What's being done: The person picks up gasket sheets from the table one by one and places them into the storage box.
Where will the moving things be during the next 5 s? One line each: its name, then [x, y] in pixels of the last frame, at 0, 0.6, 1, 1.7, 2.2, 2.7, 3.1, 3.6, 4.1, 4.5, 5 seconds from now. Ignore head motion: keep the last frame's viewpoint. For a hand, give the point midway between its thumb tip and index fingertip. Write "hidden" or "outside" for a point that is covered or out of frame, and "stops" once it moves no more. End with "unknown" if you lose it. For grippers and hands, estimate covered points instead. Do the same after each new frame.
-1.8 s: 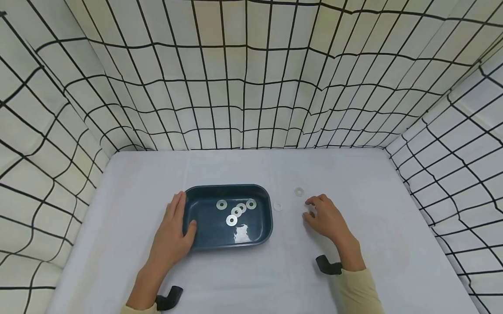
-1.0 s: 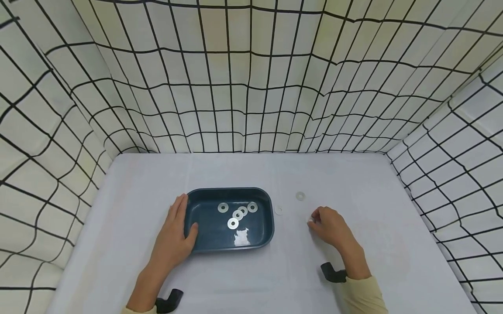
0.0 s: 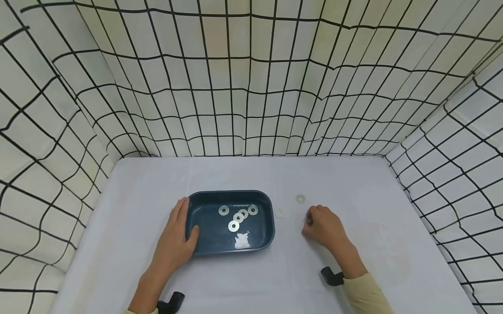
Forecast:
silver ring gasket: [308, 222] [296, 216] [286, 214] [267, 208] [255, 212] [250, 213] [249, 221] stops
right hand: [299, 223] [287, 217] [275, 215] [257, 211] [246, 214] [242, 214] [251, 202] [268, 202] [268, 212] [268, 213] [272, 215]

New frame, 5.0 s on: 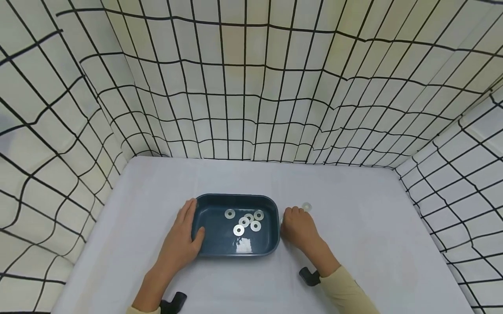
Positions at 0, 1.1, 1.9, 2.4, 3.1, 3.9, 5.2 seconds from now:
silver ring gasket: hidden [285, 210] [267, 214] [258, 215] [250, 234] stops
right hand: [278, 220] [274, 209] [257, 214] [248, 217] [245, 221] [289, 202] [298, 206]

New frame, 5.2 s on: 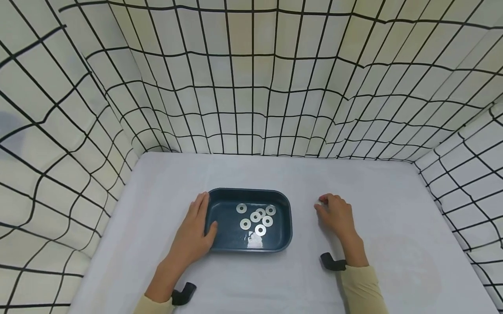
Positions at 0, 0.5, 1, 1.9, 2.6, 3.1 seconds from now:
silver ring gasket: [320, 204] [319, 205] [318, 207] [312, 204] [283, 216] [276, 224]
right hand: [309, 202] [309, 206] [308, 206] [300, 202] [272, 216] [266, 225]

